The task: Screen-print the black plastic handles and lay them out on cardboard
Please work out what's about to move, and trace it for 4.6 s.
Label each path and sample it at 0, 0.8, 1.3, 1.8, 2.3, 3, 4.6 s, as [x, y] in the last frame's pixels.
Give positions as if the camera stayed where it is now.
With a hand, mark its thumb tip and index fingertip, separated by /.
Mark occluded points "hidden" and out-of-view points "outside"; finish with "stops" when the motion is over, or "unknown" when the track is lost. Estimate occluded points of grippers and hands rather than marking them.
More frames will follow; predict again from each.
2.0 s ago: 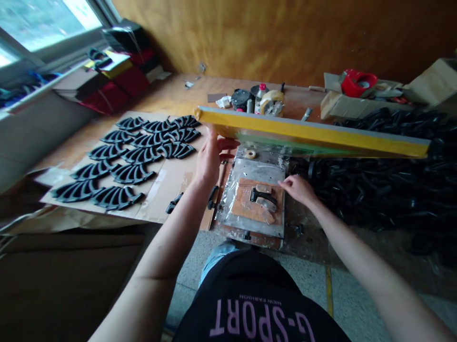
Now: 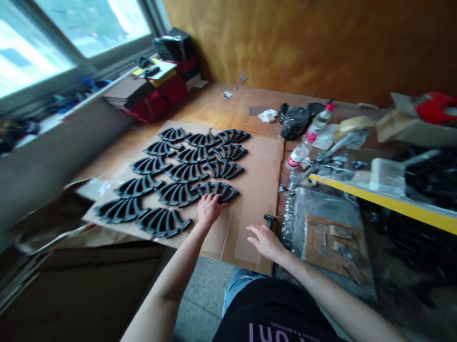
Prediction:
screen printing frame: [389, 202] [389, 202] [417, 202] [356, 249] [328, 234] [390, 243] [361, 250]
clear squeegee block: [388, 175] [388, 175] [388, 175] [388, 175] [397, 268] outside outside
bunch of black plastic handles: [218, 192] [233, 201] stops
black plastic handle: hidden outside [398, 267] hidden hidden hidden [403, 315]
left hand: [225, 205]/[221, 196] [263, 227]/[250, 217] [378, 193]/[373, 201] [333, 245]/[322, 234] [308, 241]/[297, 227] [361, 226]/[352, 222] [340, 241]/[330, 234]
right hand: [250, 238]/[246, 229] [414, 254]/[406, 246] [348, 250]/[334, 240] unknown

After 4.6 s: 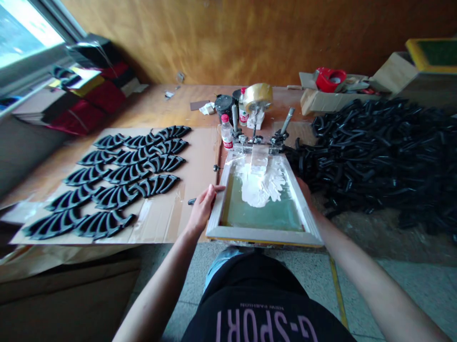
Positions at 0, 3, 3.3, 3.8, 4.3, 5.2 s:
screen printing frame: [261, 197] [259, 197] [256, 197] [256, 196] [285, 154] [269, 142]
clear squeegee block: [259, 160] [259, 160] [254, 183] [254, 198] [267, 131] [267, 131]
black plastic handle: hidden hidden hidden hidden [259, 199] [177, 220]
left hand: [216, 187]/[225, 188] [222, 198]/[224, 192] [228, 206]/[224, 197] [228, 206]/[224, 198] [199, 149]/[216, 151] [186, 218]/[182, 225]
right hand: [285, 183]/[287, 187] [290, 173]/[286, 167] [257, 190]/[256, 190] [259, 206]/[254, 206] unknown

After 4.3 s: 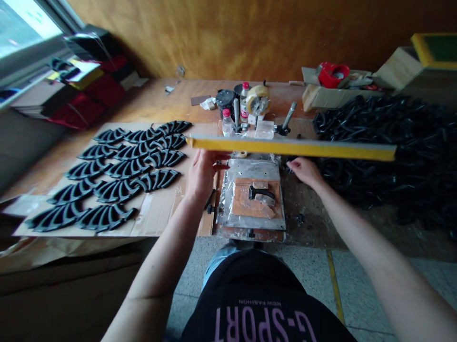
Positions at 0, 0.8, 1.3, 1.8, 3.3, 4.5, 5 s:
screen printing frame: [286, 149] [270, 138] [278, 135] [260, 192] [288, 140] [278, 136] [261, 190]
black plastic handle: [261, 192] [178, 214] [181, 211] stops
black plastic handle: hidden [322, 180] [260, 191] hidden [177, 216] stops
left hand: [201, 141]/[218, 143] [187, 212]/[183, 219] [205, 140]/[216, 151] [221, 187]/[225, 184] [203, 138]/[219, 141] [192, 178]/[197, 188] [218, 183]/[225, 182]

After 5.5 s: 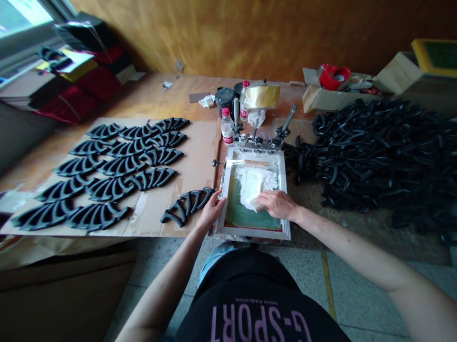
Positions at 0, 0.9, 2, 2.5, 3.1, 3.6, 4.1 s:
screen printing frame: [254, 192] [286, 153] [279, 137] stops
clear squeegee block: [253, 192] [264, 126] stops
black plastic handle: [208, 197] [208, 197] [208, 197] [208, 197] [198, 196] [193, 197] [192, 196]
black plastic handle: [200, 199] [200, 199] [200, 199] [200, 199] [186, 202] [182, 198] [179, 198]
black plastic handle: [194, 201] [194, 201] [194, 201] [194, 201] [180, 209] [174, 203] [171, 201]
black plastic handle: [183, 208] [183, 208] [183, 208] [183, 208] [170, 217] [164, 208] [159, 205]
black plastic handle: [171, 216] [171, 216] [171, 216] [171, 216] [161, 229] [153, 212] [146, 211]
black plastic handle: hidden [259, 195] [216, 202] [207, 199] [206, 194] stops
left hand: [226, 198]/[223, 191] [202, 140]/[220, 144] [223, 202]/[228, 211] [210, 201]/[215, 211] [166, 224]/[175, 233] [157, 210]/[161, 219] [164, 212]/[160, 208]

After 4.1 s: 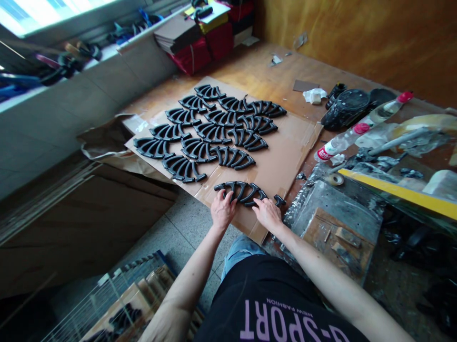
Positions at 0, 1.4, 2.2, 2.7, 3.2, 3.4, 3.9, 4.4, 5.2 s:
screen printing frame: [403, 198] [403, 198] [403, 198] outside [358, 257] [345, 245] [349, 248] [409, 292] hidden
clear squeegee block: [443, 185] [443, 185] [443, 185] [443, 185] [443, 185] [379, 223] [357, 238] [420, 170] [420, 170]
black plastic handle: [261, 196] [233, 184] [241, 189] stops
black plastic handle: [252, 193] [228, 180] [237, 188] stops
black plastic handle: [243, 191] [222, 175] [232, 187] stops
black plastic handle: [233, 190] [214, 172] [224, 185] stops
black plastic handle: [222, 190] [206, 173] [213, 182] stops
black plastic handle: hidden hidden outside [417, 299] hidden hidden hidden hidden [325, 230]
left hand: [235, 200]/[232, 192] [224, 192]/[222, 181] [294, 223]/[288, 214] [434, 197]/[413, 200] [324, 241]/[312, 221] [311, 236]/[303, 216] [310, 235]/[301, 219] [340, 238]/[327, 225] [292, 215]/[284, 218]
right hand: [254, 208]/[254, 199] [285, 213]/[279, 206] [454, 291]/outside [351, 255]/[337, 246] [423, 263]/[418, 249] [383, 233]/[396, 218] [370, 265]/[359, 262] [426, 230]/[447, 209] [410, 272]/[396, 260]

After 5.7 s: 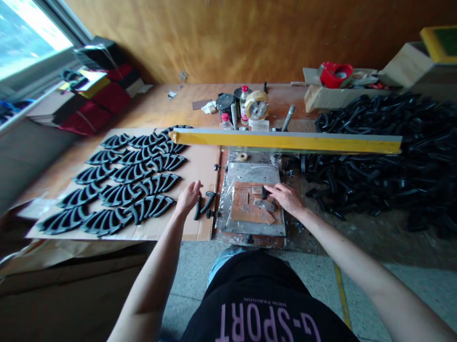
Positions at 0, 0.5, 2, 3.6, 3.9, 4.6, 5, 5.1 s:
screen printing frame: [282, 143] [257, 197] [282, 136] [256, 198] [254, 195] [254, 197] [280, 144] [281, 136]
clear squeegee block: [260, 125] [260, 125] [260, 125] [260, 125] [254, 177] [252, 182] [258, 125] [258, 125]
black plastic handle: [268, 192] hidden [188, 213] [188, 213] [188, 213] [188, 213] hidden hidden
left hand: [202, 180]/[205, 183] [216, 192]/[221, 189] [195, 143]/[213, 143] [219, 195]/[221, 188] [227, 202]/[224, 193] [226, 201]/[223, 193] [197, 143]/[213, 147] [200, 146]/[214, 149]
right hand: [273, 194]/[267, 187] [289, 178]/[280, 178] [276, 181]/[281, 182] [289, 175]/[285, 171] [256, 185]/[255, 183] [257, 192]/[251, 185] [277, 181]/[282, 182] [273, 187]/[278, 187]

